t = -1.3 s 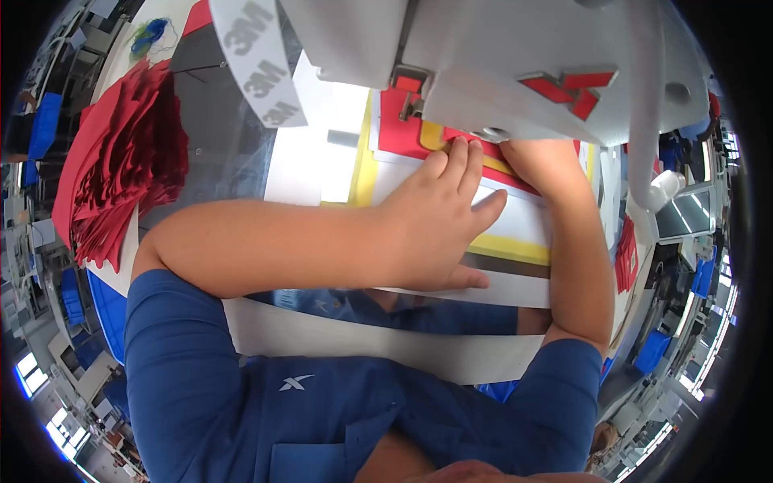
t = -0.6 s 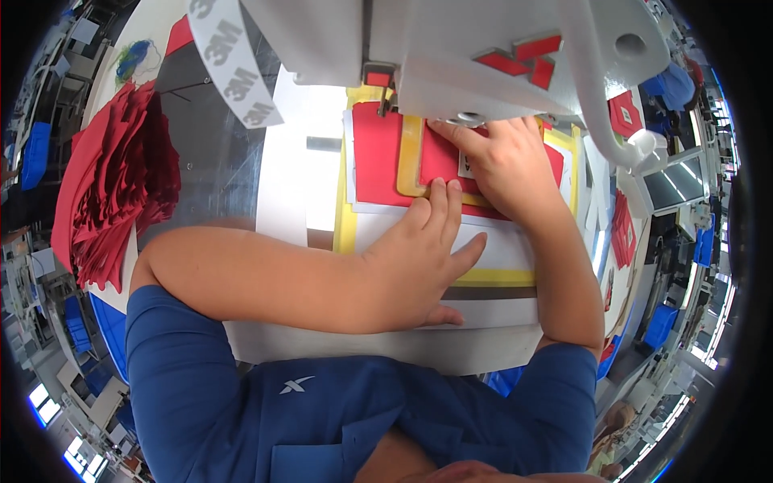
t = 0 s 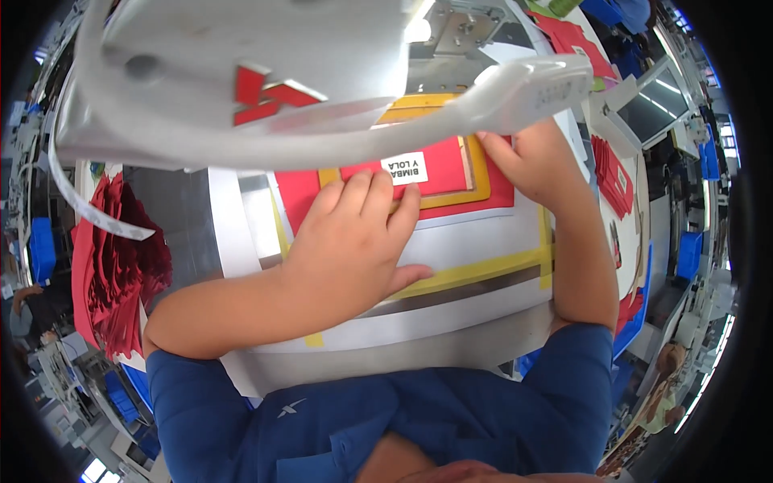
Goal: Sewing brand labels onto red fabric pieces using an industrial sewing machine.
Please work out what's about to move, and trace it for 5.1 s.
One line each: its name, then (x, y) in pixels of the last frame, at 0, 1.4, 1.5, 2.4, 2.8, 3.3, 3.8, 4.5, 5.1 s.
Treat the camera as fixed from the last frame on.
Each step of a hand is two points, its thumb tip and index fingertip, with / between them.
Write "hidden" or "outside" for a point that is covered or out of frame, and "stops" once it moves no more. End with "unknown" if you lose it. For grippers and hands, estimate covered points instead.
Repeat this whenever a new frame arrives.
red patch with brand label: (405, 169) hidden hidden (443, 163) (425, 154) (427, 161) (435, 179) (437, 171) (433, 132)
left hand: (417, 274)/(414, 193) (407, 238)/(424, 167) (406, 239)/(423, 167) (433, 190)/(437, 137) (408, 169)/(412, 149) (411, 174)/(421, 154) (412, 178)/(433, 143) (415, 169)/(444, 136) (419, 188)/(420, 148)
right hand: (488, 129)/(476, 110) (472, 160)/(460, 136) (470, 161)/(458, 133) (487, 137)/(484, 129) (471, 138)/(472, 132) (447, 137)/(451, 145) (453, 123)/(465, 116) (462, 113)/(466, 120) (463, 181)/(461, 165)

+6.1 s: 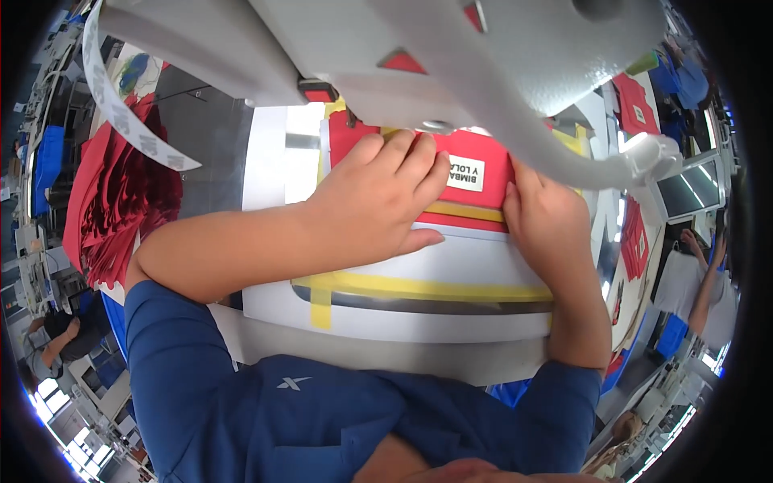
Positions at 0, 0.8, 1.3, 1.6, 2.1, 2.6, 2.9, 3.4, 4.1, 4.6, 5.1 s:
red patch with brand label: (463, 173) (469, 177) (454, 169) (427, 166) (397, 164) (403, 166) (412, 164) (394, 162) (389, 168) (387, 172) (367, 174)
left hand: (432, 237)/(436, 164) (432, 235)/(443, 163) (416, 229)/(435, 160) (392, 238)/(413, 171) (359, 238)/(384, 165) (373, 212)/(389, 148) (387, 187)/(409, 145) (388, 183)/(407, 149) (404, 190)/(413, 154) (399, 196)/(410, 156) (385, 188)/(399, 148)
right hand: (517, 191)/(515, 154) (519, 189)/(517, 157) (498, 182)/(497, 149) (474, 179)/(473, 143) (449, 172)/(451, 136) (437, 176)/(442, 144) (428, 170)/(435, 130) (445, 219)/(438, 169) (448, 249)/(452, 244) (449, 254)/(452, 245) (440, 248)/(443, 239)

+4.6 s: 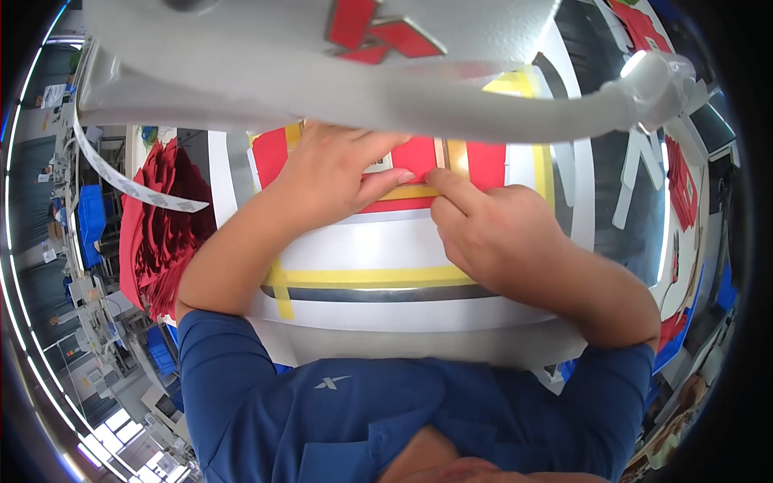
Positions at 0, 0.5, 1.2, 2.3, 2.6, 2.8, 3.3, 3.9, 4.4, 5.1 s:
red fabric panel: (386, 169) (386, 169) (386, 169) (345, 127) (380, 101) (416, 89) (393, 74) (294, 266) (321, 237) (295, 258)
red patch with brand label: (389, 158) (370, 165) (369, 92) (336, 114) (336, 114) (412, 81) (396, 62) (286, 251) (318, 217) (292, 235)
left hand: (399, 180)/(400, 137) (383, 175)/(387, 131) (332, 111)/(345, 72) (258, 94)/(254, 75) (272, 85)/(274, 65) (291, 75)/(292, 54) (288, 73)/(289, 46) (321, 369)/(328, 337) (237, 211)/(221, 209) (240, 281)/(250, 271)
right hand: (463, 230)/(463, 220) (451, 226)/(451, 215) (418, 192)/(410, 162) (443, 215)/(444, 200) (439, 241)/(430, 221) (419, 248)/(414, 236) (411, 238)/(413, 227) (424, 240)/(426, 221) (433, 228)/(433, 203) (437, 225)/(435, 201)

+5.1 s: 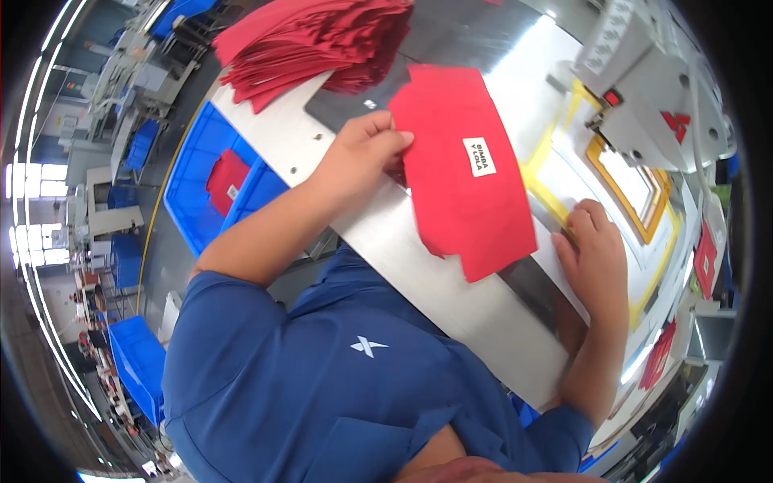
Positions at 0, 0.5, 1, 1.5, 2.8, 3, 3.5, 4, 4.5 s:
red fabric panel: (465, 171) (212, 178) (240, 170) stops
red patch with brand label: (478, 156) (217, 170) (245, 166) stops
white backing strip: hidden hidden hidden hidden (609, 221) (611, 217) (621, 222) (624, 191) (633, 189)
left hand: (406, 140)/(415, 143) (185, 171)/(195, 166) (218, 146)/(219, 147) (499, 170)/(527, 145) (550, 289)/(596, 252) (553, 281)/(601, 241) (566, 286)/(610, 241) (566, 283)/(616, 242) (570, 279)/(611, 233)
right hand: (560, 242)/(573, 228) (571, 234)/(581, 223) (567, 242)/(583, 232) (662, 298)/(669, 304) (617, 235)/(623, 233) (622, 238)/(628, 237) (642, 241)/(644, 242) (636, 243)/(646, 226) (622, 237)/(635, 217)

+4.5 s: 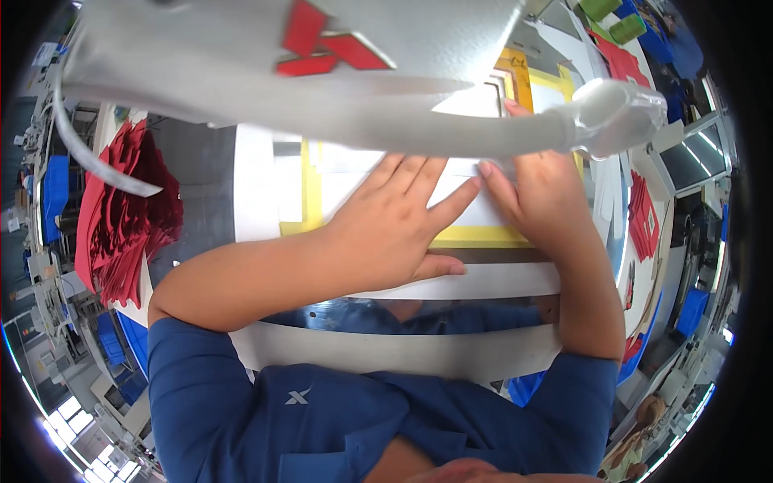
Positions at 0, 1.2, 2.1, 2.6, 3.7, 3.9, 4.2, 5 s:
red fabric panel: hidden (104, 193) (239, 153) (244, 153) (305, 134) (368, 125) (450, 125) (448, 133)
left hand: (454, 269)/(472, 183) (100, 221)/(97, 202) (282, 252)/(271, 198) (286, 253)/(270, 190) (286, 226)/(262, 168) (325, 216)/(298, 151) (360, 228)/(347, 154) (366, 263)/(371, 181)
right hand: (494, 170)/(495, 134) (472, 172)/(459, 128) (395, 266)/(381, 232) (359, 250)/(350, 191) (418, 229)/(427, 167) (476, 232)/(496, 176) (523, 234)/(547, 180) (518, 240)/(545, 225)

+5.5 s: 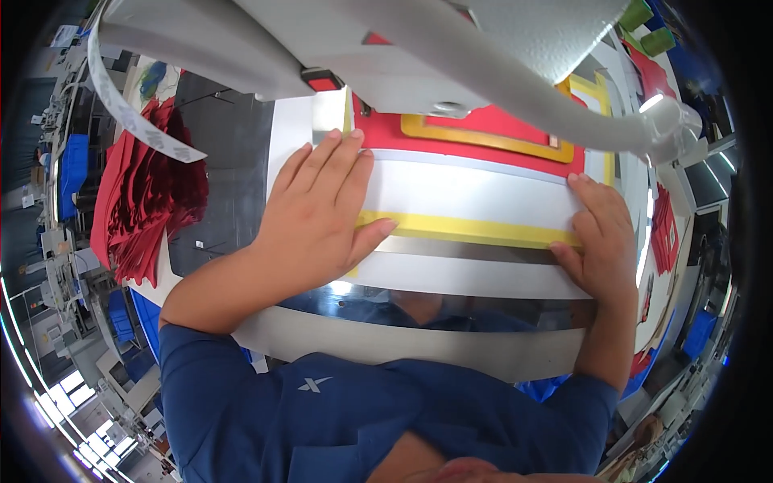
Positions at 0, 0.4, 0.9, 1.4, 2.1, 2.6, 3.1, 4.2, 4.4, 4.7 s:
red fabric panel: (473, 126) (469, 128) (482, 116) (482, 124) (473, 123) (483, 111) (470, 134) stops
red patch with brand label: hidden hidden hidden hidden hidden hidden (660, 228) (471, 122) (463, 123) (463, 118)
left hand: (377, 225)/(366, 154) (382, 234)/(382, 164) (376, 250)/(397, 173) (378, 252)/(398, 173) (391, 260)/(410, 177) (393, 240)/(408, 152) (416, 241)/(449, 177) (441, 217)/(444, 144) (441, 208)/(439, 133) (440, 200)/(430, 124)
right hand: (549, 241)/(583, 228) (547, 233)/(577, 219) (574, 216)/(591, 217) (551, 227)/(569, 221) (552, 225)/(571, 219) (557, 222)/(579, 215) (668, 226)/(671, 214) (498, 91)/(490, 79) (488, 99)/(483, 86) (478, 97)/(475, 86)

